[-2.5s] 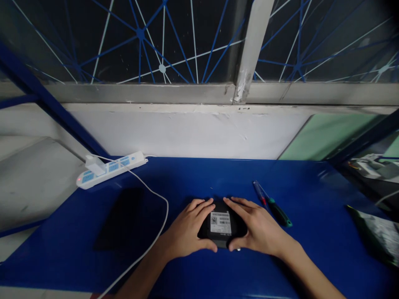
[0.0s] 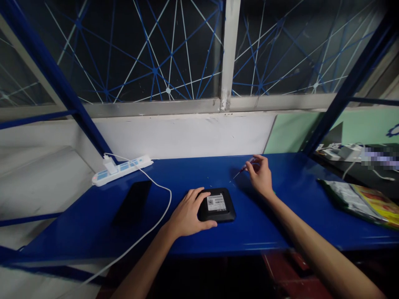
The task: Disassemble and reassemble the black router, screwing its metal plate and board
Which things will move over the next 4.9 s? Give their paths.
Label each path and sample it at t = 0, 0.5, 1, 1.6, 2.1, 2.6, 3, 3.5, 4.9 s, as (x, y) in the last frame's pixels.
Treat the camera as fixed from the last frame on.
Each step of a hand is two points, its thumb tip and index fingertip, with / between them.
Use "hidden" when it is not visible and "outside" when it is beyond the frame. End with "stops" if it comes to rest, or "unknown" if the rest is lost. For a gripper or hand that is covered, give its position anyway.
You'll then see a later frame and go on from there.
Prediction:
small screwdriver with red and clear handle: (244, 169) (243, 170) (237, 174) (233, 177) (234, 173) (226, 175) (223, 176) (232, 172) (231, 191)
right hand: (246, 162)/(253, 156) (245, 162)/(251, 156) (241, 165)/(244, 158) (236, 169)/(239, 161) (238, 167)/(243, 160) (229, 173)/(232, 168) (226, 175)/(230, 172) (238, 165)/(240, 161) (228, 174)/(225, 172)

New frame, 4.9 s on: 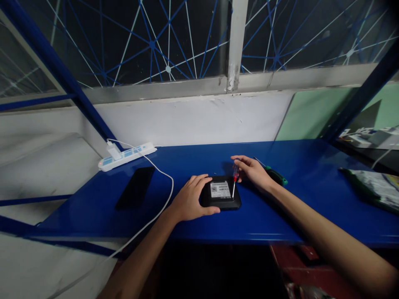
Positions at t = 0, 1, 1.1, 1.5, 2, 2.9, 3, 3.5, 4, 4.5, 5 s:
small screwdriver with red and clear handle: (236, 178) (235, 167) (235, 164) (230, 163) (229, 164) (222, 176) (222, 176) (222, 177) (238, 162) (241, 164) (243, 161)
left hand: (219, 212)/(214, 180) (219, 212)/(214, 181) (223, 217)/(220, 185) (236, 230)/(236, 200) (229, 222)/(228, 194) (217, 213)/(210, 180) (217, 213)/(210, 180) (216, 212)/(210, 191) (217, 215)/(211, 181) (219, 213)/(217, 176) (226, 210)/(222, 174)
right hand: (233, 160)/(230, 158) (243, 153)/(241, 148) (242, 152)/(242, 149) (237, 156)/(239, 154) (236, 157)/(238, 155) (230, 162)/(229, 159) (230, 163)/(228, 160) (229, 164)/(227, 161) (245, 150)/(248, 145) (246, 151)/(247, 144) (250, 149)/(250, 142)

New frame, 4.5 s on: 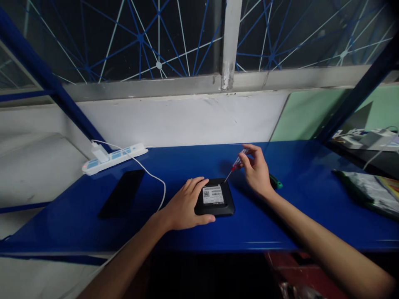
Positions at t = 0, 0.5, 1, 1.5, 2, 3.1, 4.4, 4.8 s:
left hand: (212, 220)/(211, 180) (219, 216)/(215, 177) stops

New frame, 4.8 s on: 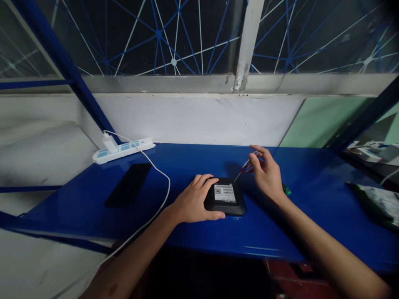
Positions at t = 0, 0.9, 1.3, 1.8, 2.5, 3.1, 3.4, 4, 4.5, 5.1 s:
black router with white label: (225, 195) (225, 196) (225, 196) (226, 196) (226, 196) (226, 196) (223, 189) stops
left hand: (224, 219)/(221, 181) (224, 219)/(221, 181) (225, 220)/(221, 180) (224, 219)/(221, 181) (224, 219)/(221, 180) (224, 220)/(221, 181) (224, 210)/(216, 177) (223, 205)/(212, 173) stops
right hand: (249, 155)/(249, 146) (248, 156)/(248, 147) (248, 156)/(251, 144) (251, 156)/(251, 142) (249, 156)/(249, 146) (253, 154)/(252, 144) (253, 154)/(260, 141) (245, 160)/(244, 148) stops

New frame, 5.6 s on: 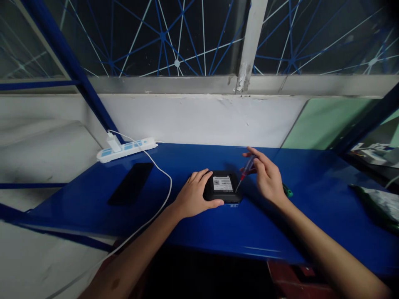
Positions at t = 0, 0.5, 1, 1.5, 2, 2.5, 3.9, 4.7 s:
black router with white label: (223, 187) (222, 187) (223, 187) (223, 187) (223, 187) (231, 194) stops
small screwdriver with red and clear handle: (244, 174) (244, 174) (244, 174) (244, 175) (243, 174) (238, 173) (231, 176) (231, 177)
left hand: (223, 203)/(214, 173) (222, 203)/(213, 173) (223, 203)/(214, 173) (223, 203)/(215, 172) (222, 203)/(214, 173) (226, 214)/(222, 177) stops
right hand: (255, 158)/(247, 147) (253, 157)/(246, 149) (251, 158)/(246, 152) (246, 160)/(245, 150) (248, 160)/(246, 149) (247, 160)/(249, 151) (241, 166)/(237, 153) (240, 166)/(237, 152)

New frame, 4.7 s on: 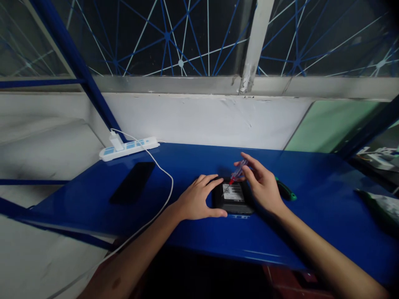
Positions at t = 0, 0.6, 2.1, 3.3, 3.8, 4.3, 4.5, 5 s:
small screwdriver with red and clear handle: (233, 179) (233, 180) (233, 181) (252, 166) stops
right hand: (243, 167)/(240, 153) (242, 168)/(239, 156) (238, 172)/(238, 156) (257, 157)/(264, 144) (257, 157)/(258, 147) stops

